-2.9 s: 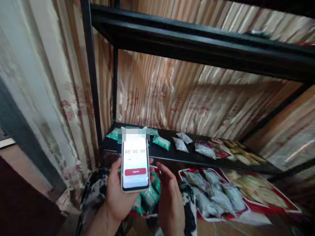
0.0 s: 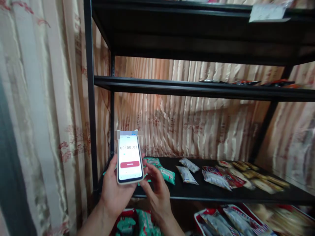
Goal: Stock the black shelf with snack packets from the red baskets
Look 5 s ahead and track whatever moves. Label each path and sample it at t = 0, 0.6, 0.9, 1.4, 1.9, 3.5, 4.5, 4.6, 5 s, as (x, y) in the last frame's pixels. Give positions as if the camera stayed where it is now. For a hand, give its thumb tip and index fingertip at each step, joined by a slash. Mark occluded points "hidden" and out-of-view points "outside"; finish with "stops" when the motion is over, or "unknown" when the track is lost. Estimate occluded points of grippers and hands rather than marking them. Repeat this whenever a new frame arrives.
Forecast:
smartphone: (129, 157) (127, 137) (125, 127) (122, 88) (123, 71) (118, 74) hidden hidden hidden
left hand: (121, 156)/(134, 149) (118, 135)/(132, 130) (115, 124)/(131, 120) (108, 83)/(130, 82) (114, 68)/(130, 66) (100, 72)/(116, 80) (132, 230)/outside (131, 235)/outside outside
right hand: (142, 180)/(146, 166) (139, 160)/(144, 147) (138, 150)/(143, 137) (133, 106)/(140, 97) (133, 72)/(138, 71) (127, 68)/(129, 75) outside outside outside

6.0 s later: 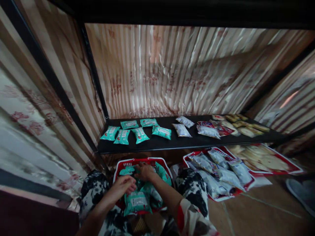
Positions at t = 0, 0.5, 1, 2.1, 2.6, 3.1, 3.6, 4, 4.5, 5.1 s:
green snack packet: (129, 124) (129, 124) (129, 124) (120, 113) (115, 111) (111, 110) (108, 109) (105, 106) stops
green snack packet: (122, 136) (122, 136) (122, 136) (122, 136) (122, 136) (122, 136) (122, 136) (122, 136) (127, 132) (132, 131)
left hand: (135, 178)/(135, 183) (128, 148)/(128, 149) (123, 128)/(124, 129) (118, 124)/(120, 121) (115, 123)/(116, 119) (115, 123)/(116, 120) (115, 123)/(116, 120) (112, 124)/(112, 122) (113, 130)/(111, 127) (110, 129)/(107, 125)
right hand: (135, 175)/(135, 167) (136, 152)/(134, 151) (131, 129)/(129, 123) (124, 115)/(123, 116) unknown

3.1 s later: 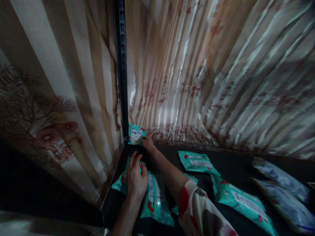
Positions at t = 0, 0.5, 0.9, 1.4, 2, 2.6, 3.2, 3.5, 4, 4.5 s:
green snack packet: (122, 179) (122, 179) (122, 179) (130, 173) (133, 169) (140, 176) (139, 154) (137, 146) (132, 141) (131, 140)
green snack packet: (156, 198) (156, 198) (156, 198) (163, 191) (172, 189) stops
left hand: (141, 164)/(142, 155) (140, 164)/(142, 155) (136, 165)/(135, 157) (136, 181)/(131, 170) (131, 180)/(126, 164) (136, 173)/(139, 165) (126, 163)/(129, 156) (129, 162)/(131, 154) (127, 158)/(130, 150) (125, 158)/(130, 152)
right hand: (139, 138)/(138, 137) (140, 139)/(138, 140) (147, 144)/(146, 140) (157, 210)/(152, 196) (154, 194)/(149, 179) (149, 181)/(139, 166) (139, 161)/(141, 155) (136, 152)/(139, 148) (131, 148)/(136, 142) (133, 148)/(137, 137)

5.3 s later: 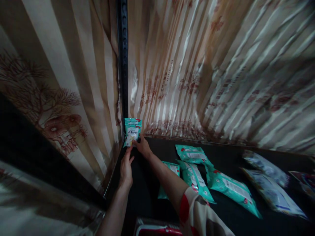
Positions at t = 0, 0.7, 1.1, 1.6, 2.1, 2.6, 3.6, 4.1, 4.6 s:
green snack packet: (170, 174) (170, 174) (171, 181) (170, 184) (163, 184) (153, 168) (132, 146) (130, 144) (129, 143)
left hand: (127, 152)/(131, 146) (142, 159)/(142, 154) (169, 191)/(169, 178) (169, 202)/(169, 183) (162, 185)/(162, 176) (143, 166)/(145, 159) (132, 159)/(129, 149) unknown
right hand: (133, 141)/(136, 133) (145, 147)/(145, 138) (179, 184)/(172, 168) (179, 204)/(171, 187) (177, 198)/(167, 178) (158, 176)/(154, 164) (134, 154)/(137, 144) (131, 153)/(137, 143) (129, 150)/(133, 143)

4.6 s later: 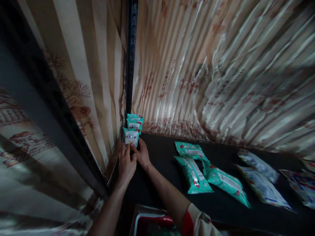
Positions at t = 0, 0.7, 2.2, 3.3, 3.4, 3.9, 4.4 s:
green snack packet: (193, 174) (193, 174) (170, 172) (160, 168) (159, 168) (167, 176) (143, 159)
right hand: (132, 144)/(135, 138) (139, 151)/(142, 141) (183, 187)/(176, 176) (171, 171)/(161, 167) (169, 171)/(159, 167) (167, 160)/(160, 164) (158, 160)/(151, 167)

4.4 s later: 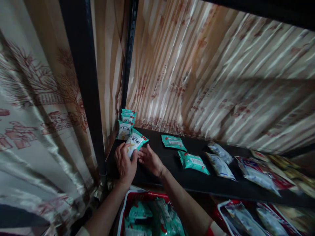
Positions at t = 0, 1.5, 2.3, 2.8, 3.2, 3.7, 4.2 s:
green snack packet: (134, 143) (122, 138) (122, 142) stops
green snack packet: (193, 163) (193, 163) (189, 164) (174, 175) (164, 181) (150, 204) (155, 228)
left hand: (134, 151)/(130, 146) (127, 150)/(127, 144) (135, 157)/(133, 152) (152, 189)/(155, 183) (162, 200)/(154, 188) (156, 212)/(145, 189) (149, 229)/(150, 208)
right hand: (146, 144)/(140, 150) (124, 144)/(126, 140) (190, 163)/(193, 158) (171, 184)/(176, 166) (169, 193)/(168, 172) (164, 224)/(160, 193) (169, 232)/(155, 206)

